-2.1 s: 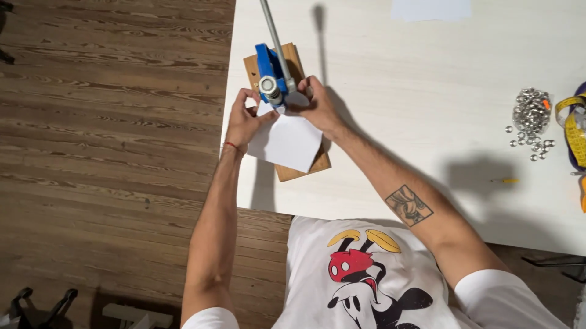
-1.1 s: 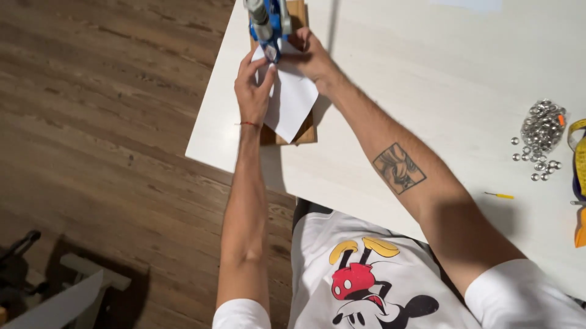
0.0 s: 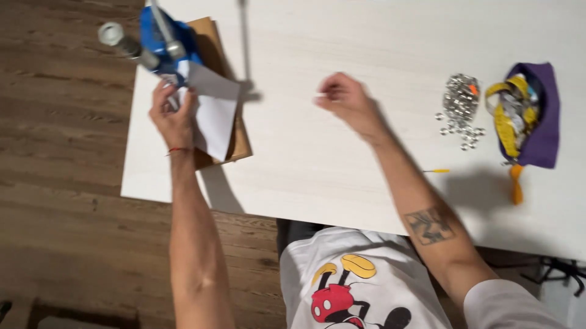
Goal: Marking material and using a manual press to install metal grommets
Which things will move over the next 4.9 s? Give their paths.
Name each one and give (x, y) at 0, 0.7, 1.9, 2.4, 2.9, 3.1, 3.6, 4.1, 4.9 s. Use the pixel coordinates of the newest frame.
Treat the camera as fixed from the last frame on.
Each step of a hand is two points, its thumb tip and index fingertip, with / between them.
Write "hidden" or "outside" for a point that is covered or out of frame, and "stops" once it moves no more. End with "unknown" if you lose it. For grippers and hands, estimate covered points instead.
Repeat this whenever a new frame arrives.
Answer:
small metal grommet ring: hidden (451, 118) (431, 116) (299, 112) (230, 104) (204, 86) (187, 90) (192, 89) (184, 89)
right hand: (315, 102)/(320, 86) (459, 118)/(452, 117) (434, 116)/(433, 112) (305, 113)/(301, 109) (234, 104)/(233, 95) (205, 90)/(205, 81) (184, 87)/(182, 82) (192, 88)/(192, 75) (180, 92)/(183, 81)

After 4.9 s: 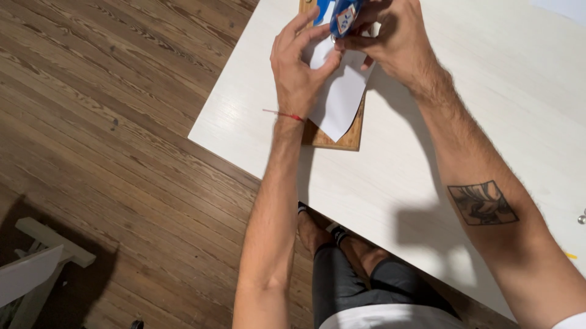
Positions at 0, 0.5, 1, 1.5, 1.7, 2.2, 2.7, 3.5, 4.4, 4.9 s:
white fabric square: (341, 87) (335, 90) (342, 90) (344, 93) (344, 94) (344, 95) (352, 91) (350, 93) (335, 90) (322, 58)
blue-handled press lever: outside outside outside outside outside outside outside outside outside (403, 58)
left hand: (337, 48)/(329, 23) (334, 44)/(332, 40) (337, 48)/(330, 39) (337, 48)/(329, 37) (340, 49)/(332, 43) (338, 53)/(329, 46) (340, 53)/(332, 41) (339, 54)/(331, 37) (340, 47)/(328, 38) outside
right hand: (330, 44)/(341, 31) (340, 52)/(340, 40) (352, 55)/(347, 42) (353, 61)/(349, 51) (359, 61)/(356, 56) (353, 61)/(361, 65) outside outside outside/(455, 77) (443, 70)/(453, 79)

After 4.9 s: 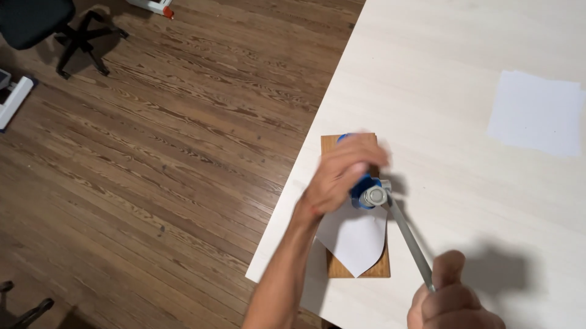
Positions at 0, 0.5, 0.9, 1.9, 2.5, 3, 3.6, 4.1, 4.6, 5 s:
white fabric square: (354, 235) (354, 235) (354, 235) (500, 313) outside outside outside outside outside outside
blue-handled press lever: (415, 249) (417, 263) (412, 127) (394, 101) stops
small metal grommet ring: hidden hidden hidden (448, 275) outside outside hidden hidden hidden outside
left hand: (369, 168)/(373, 174) (385, 150)/(372, 175) (337, 143)/(351, 155) (422, 270)/(424, 258) outside/(524, 308) outside outside outside outside outside
right hand: (445, 271)/(454, 279) (424, 265)/(440, 277) (408, 104)/(461, 38) (506, 304)/(549, 258) outside outside outside outside outside outside

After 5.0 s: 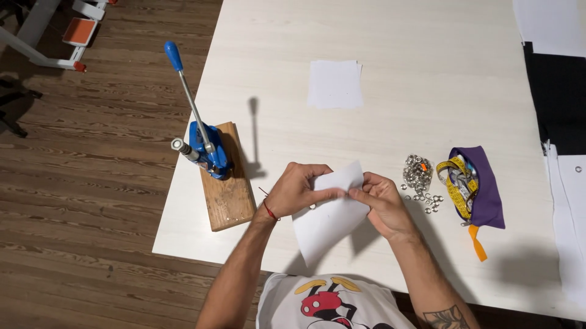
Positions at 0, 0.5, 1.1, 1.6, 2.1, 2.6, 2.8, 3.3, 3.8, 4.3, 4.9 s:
white fabric square: (330, 215) (333, 208) (337, 211) (341, 206) (337, 168) (335, 185) (335, 187) (348, 205) (322, 215) (260, 213) (224, 192)
small metal grommet ring: (312, 207) (312, 209) (317, 213) (322, 216) (315, 204) (308, 192) (308, 193) (330, 216) hidden hidden hidden
silver metal grommet: hidden (344, 195) (344, 194) (345, 193) (343, 195) (341, 197) (344, 198) (344, 201) (319, 206) (252, 198) hidden
left hand: (340, 196)/(334, 189) (340, 206)/(333, 199) (343, 203)/(335, 199) (342, 200)/(337, 196) (332, 184)/(334, 182) (331, 201)/(331, 212) (338, 206)/(343, 208) (339, 203)/(338, 200) (314, 204)/(302, 177) (251, 199)/(236, 185) (215, 174)/(203, 164)
right hand: (349, 192)/(353, 188) (348, 196)/(350, 193) (348, 193)/(354, 185) (349, 195)/(354, 174) (360, 184)/(355, 187) (371, 185)/(361, 187) (371, 189)/(361, 190) (348, 202)/(357, 186) (321, 202)/(331, 199) (252, 192)/(254, 196) (212, 171)/(218, 166)

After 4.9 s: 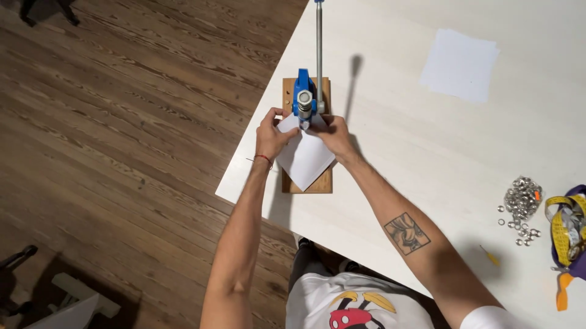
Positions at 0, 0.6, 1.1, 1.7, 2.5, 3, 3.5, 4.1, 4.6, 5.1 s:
white fabric square: (305, 154) (314, 156) (318, 150) (297, 142) (291, 143) (305, 149) (318, 151) stops
small metal grommet ring: hidden hidden hidden (516, 217) (529, 212) (500, 200) (376, 138) (319, 123) hidden hidden
left hand: (300, 131)/(289, 116) (306, 132)/(301, 132) (301, 124)/(293, 122) (287, 118)/(280, 117) (284, 117)/(273, 116) (291, 126)/(284, 123) (305, 128)/(296, 127) (315, 129)/(307, 128) (315, 129)/(307, 123) (315, 129)/(310, 128)
right hand: (302, 128)/(307, 124) (304, 129)/(317, 113) (349, 154)/(357, 141) (513, 223)/(522, 217) (524, 219)/(528, 214) (505, 201)/(504, 200) (379, 141)/(377, 132) (315, 127)/(314, 118) (310, 127)/(314, 128) (313, 127)/(315, 129)

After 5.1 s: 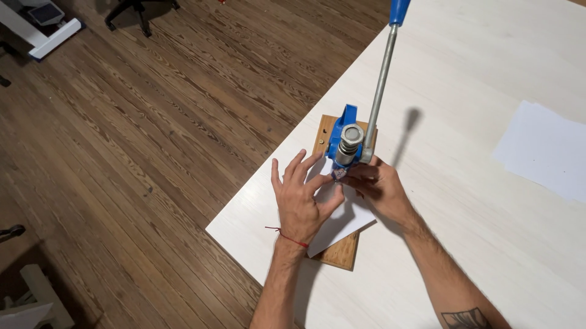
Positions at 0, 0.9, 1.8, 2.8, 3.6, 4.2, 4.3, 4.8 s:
white fabric square: (342, 215) (337, 215) (344, 212) (340, 211) (319, 201) (321, 205) (316, 208) (340, 260)
blue-handled press lever: (385, 66) (385, 66) (392, 59) (381, 200) (364, 102) (358, 65) stops
small metal grommet ring: hidden (309, 190) hidden hidden (296, 181) (295, 189) (296, 196) (314, 270)
left hand: (339, 185)/(333, 182) (335, 182)/(331, 178) (339, 186)/(330, 176) (334, 190)/(327, 172) (348, 108)/(338, 133) (295, 175)/(296, 167) (299, 190)/(295, 180) (306, 240)/(296, 231)
right hand: (337, 182)/(339, 185) (348, 191)/(344, 182) outside (387, 271)/(356, 286) unknown

